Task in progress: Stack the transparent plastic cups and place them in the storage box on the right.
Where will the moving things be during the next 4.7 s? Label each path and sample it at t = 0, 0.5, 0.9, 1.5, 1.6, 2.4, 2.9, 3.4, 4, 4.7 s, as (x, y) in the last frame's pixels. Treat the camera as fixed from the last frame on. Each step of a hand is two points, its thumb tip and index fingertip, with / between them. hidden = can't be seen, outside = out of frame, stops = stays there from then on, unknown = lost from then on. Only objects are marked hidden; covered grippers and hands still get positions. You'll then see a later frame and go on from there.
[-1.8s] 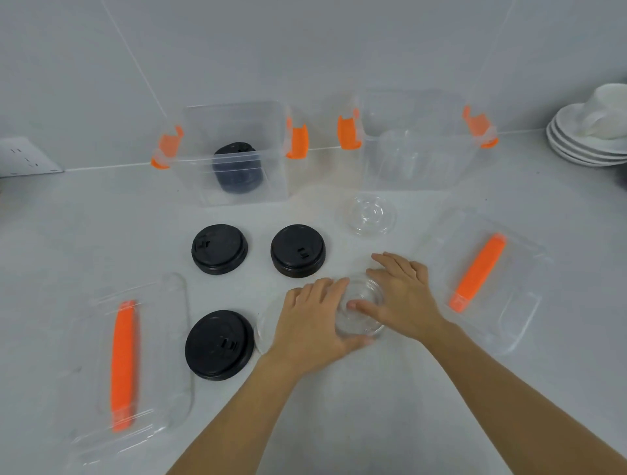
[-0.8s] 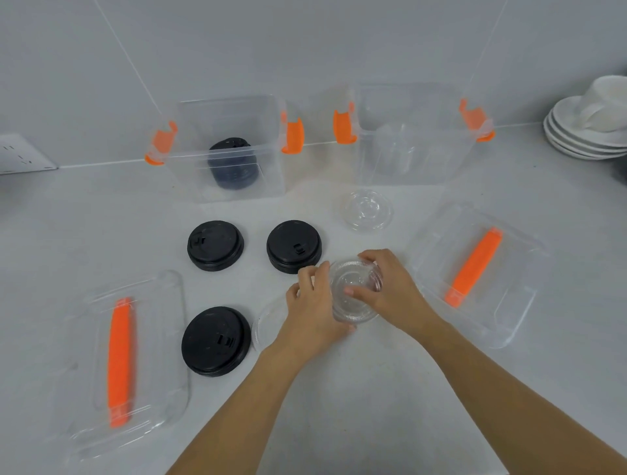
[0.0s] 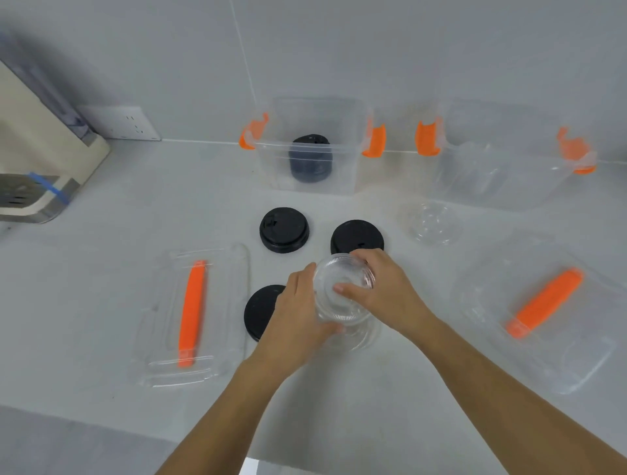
transparent plastic cup lid: (344, 287) (341, 313) (342, 314) (342, 315) (342, 315) (411, 265) (465, 201) (447, 203) (433, 218) (437, 217)
transparent plastic cup lid: (350, 328) (350, 328) (338, 323) (340, 322) (341, 322) (426, 268) (485, 197) (461, 192) hidden hidden
left hand: (351, 318)/(325, 264) (348, 349)/(323, 293) (348, 343)/(321, 288) (347, 346)/(325, 295) (347, 346)/(327, 297) (405, 304)/(394, 241) (450, 188)/(442, 179) (433, 192)/(423, 190) (422, 206)/(416, 203) (421, 212)/(421, 219)
right hand: (333, 282)/(345, 251) (330, 310)/(341, 278) (329, 309)/(343, 278) (330, 311)/(342, 277) (330, 310)/(343, 275) (396, 262)/(407, 242) (453, 195)/(474, 182) (439, 188)/(450, 190) (422, 206)/(447, 204) (426, 210)/(454, 208)

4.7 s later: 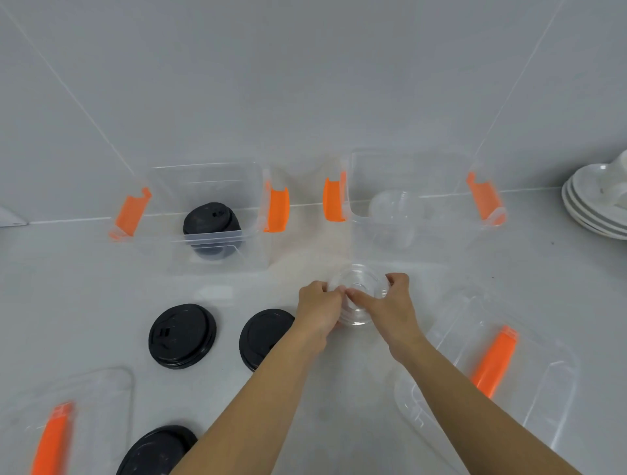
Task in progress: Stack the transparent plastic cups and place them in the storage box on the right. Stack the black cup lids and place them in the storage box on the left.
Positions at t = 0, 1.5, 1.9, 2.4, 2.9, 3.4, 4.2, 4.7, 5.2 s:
transparent plastic cup lid: (359, 292) (414, 160) (405, 188) (402, 194) (403, 199) (391, 193) stops
black cup lid: (158, 454) (158, 454) (158, 454) (158, 454) (158, 454) (158, 454) (158, 454) (158, 454) (174, 462)
left hand: (341, 286)/(344, 292) (401, 147)/(399, 164) (392, 178)/(385, 183) (386, 188)/(385, 188) (385, 192)/(389, 192) (406, 127)/(385, 125) (161, 278)/(139, 243) (125, 436)/(103, 399) (144, 474)/(138, 425)
right hand: (345, 287)/(377, 273) (408, 144)/(428, 146) (397, 170)/(420, 174) (393, 185)/(412, 190) (392, 189)/(409, 194) (416, 137)/(439, 131) (204, 277)/(240, 204) (132, 468)/(158, 361) outside/(166, 413)

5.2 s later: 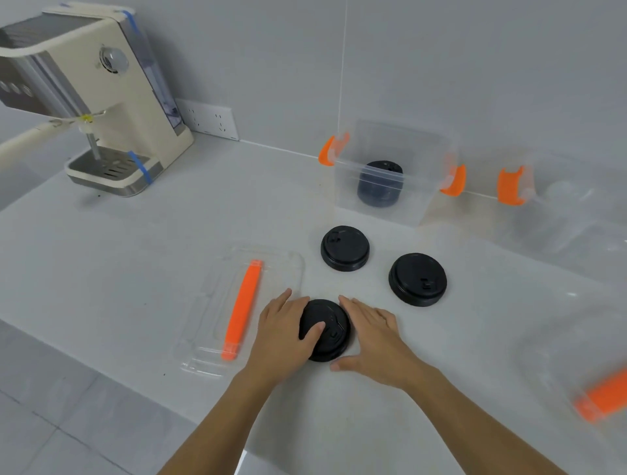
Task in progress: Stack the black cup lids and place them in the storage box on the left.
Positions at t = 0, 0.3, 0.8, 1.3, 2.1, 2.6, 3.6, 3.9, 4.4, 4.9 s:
black cup lid: (324, 329) (328, 332) (382, 281) (424, 258) (422, 269) (425, 271) (391, 227) (356, 200) (342, 219) (345, 229)
black cup lid: (417, 279) (417, 279) (417, 279) (417, 279) (417, 279) (418, 291) (385, 248) (353, 222) (342, 240) (344, 249)
left hand: (323, 318)/(309, 292) (324, 315)/(312, 290) (371, 274)/(363, 257) (413, 250)/(411, 242) (413, 265)/(395, 277) (417, 268)/(406, 277) (377, 226)/(371, 225) (337, 198)/(336, 198) (328, 218)/(333, 214) (332, 225)/(332, 235)
right hand: (325, 361)/(336, 290) (326, 357)/(333, 300) (386, 317)/(396, 261) (427, 295)/(438, 245) (429, 267)/(430, 258) (432, 275)/(434, 261) (399, 228)/(403, 211) (363, 199)/(368, 187) (347, 219)/(351, 213) (350, 222)/(353, 238)

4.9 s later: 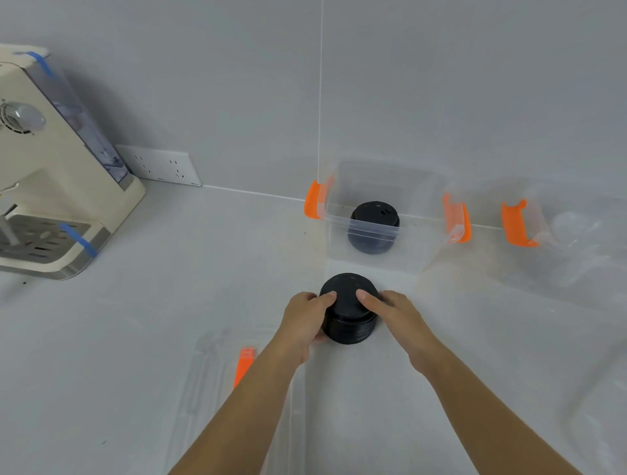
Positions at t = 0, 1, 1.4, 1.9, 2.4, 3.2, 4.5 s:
black cup lid: (349, 297) (357, 277) (396, 180) (401, 136) (384, 179) (381, 189) (379, 190)
black cup lid: (349, 315) (355, 297) (388, 209) (393, 166) (379, 203) (376, 212) hidden
black cup lid: (349, 328) (356, 311) (389, 223) (394, 178) (379, 212) (377, 221) hidden
left hand: (333, 293)/(332, 301) (342, 275)/(340, 280) (373, 179)/(371, 188) (386, 135)/(385, 143) (371, 178)/(369, 185) (367, 188)/(369, 191) (370, 189)/(363, 197)
right hand: (356, 290)/(358, 303) (362, 279)/(367, 275) (404, 186)/(401, 185) (403, 136)/(397, 155) (383, 179)/(386, 192) (380, 188)/(387, 201) (392, 179)/(392, 205)

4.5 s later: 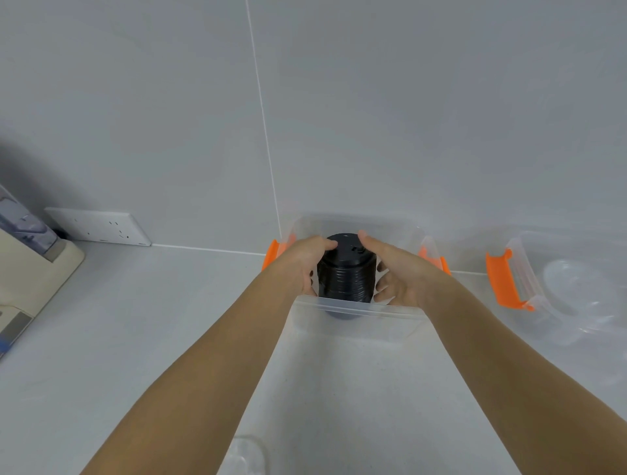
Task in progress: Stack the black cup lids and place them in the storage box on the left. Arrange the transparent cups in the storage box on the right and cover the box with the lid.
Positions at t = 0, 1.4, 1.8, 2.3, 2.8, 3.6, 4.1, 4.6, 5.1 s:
transparent plastic cup lid: (576, 286) (576, 286) (576, 286) (576, 286) (576, 286) (591, 288) (594, 288) (599, 295) (599, 295)
left hand: (336, 249)/(331, 255) (346, 221)/(324, 222) (414, 210)/(375, 165) (590, 247)/(537, 184) outside/(601, 210) (564, 290)/(581, 293) (551, 288)/(575, 288) (613, 259)/(559, 236) outside
right hand: (360, 238)/(363, 266) (360, 221)/(387, 213) (441, 207)/(486, 152) outside outside (615, 298)/(601, 306) (612, 289)/(599, 297) outside outside

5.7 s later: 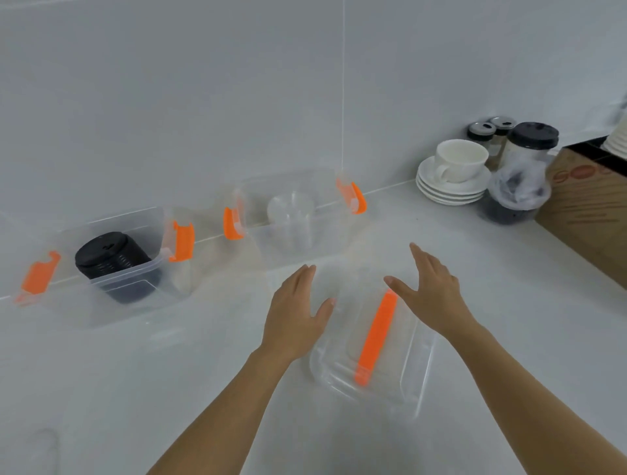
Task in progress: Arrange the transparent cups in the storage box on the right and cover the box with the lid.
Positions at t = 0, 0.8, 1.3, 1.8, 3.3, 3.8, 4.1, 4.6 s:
clear box lid with orange handle: (377, 338) (380, 335) (376, 340) (355, 290) (292, 187) (299, 196) (298, 201) (298, 206)
left hand: (331, 292)/(311, 259) (337, 345)/(316, 326) (322, 345)/(308, 343) (266, 286)/(265, 298) (228, 179)/(217, 173) (243, 184)/(228, 179) (247, 189)/(234, 184) (259, 208)/(236, 192)
right hand: (388, 275)/(412, 241) (411, 311)/(428, 280) (407, 306)/(426, 288) (393, 264)/(411, 246) (339, 186)/(345, 190) (340, 190)/(351, 186) (339, 194)/(349, 192) (336, 194)/(345, 182)

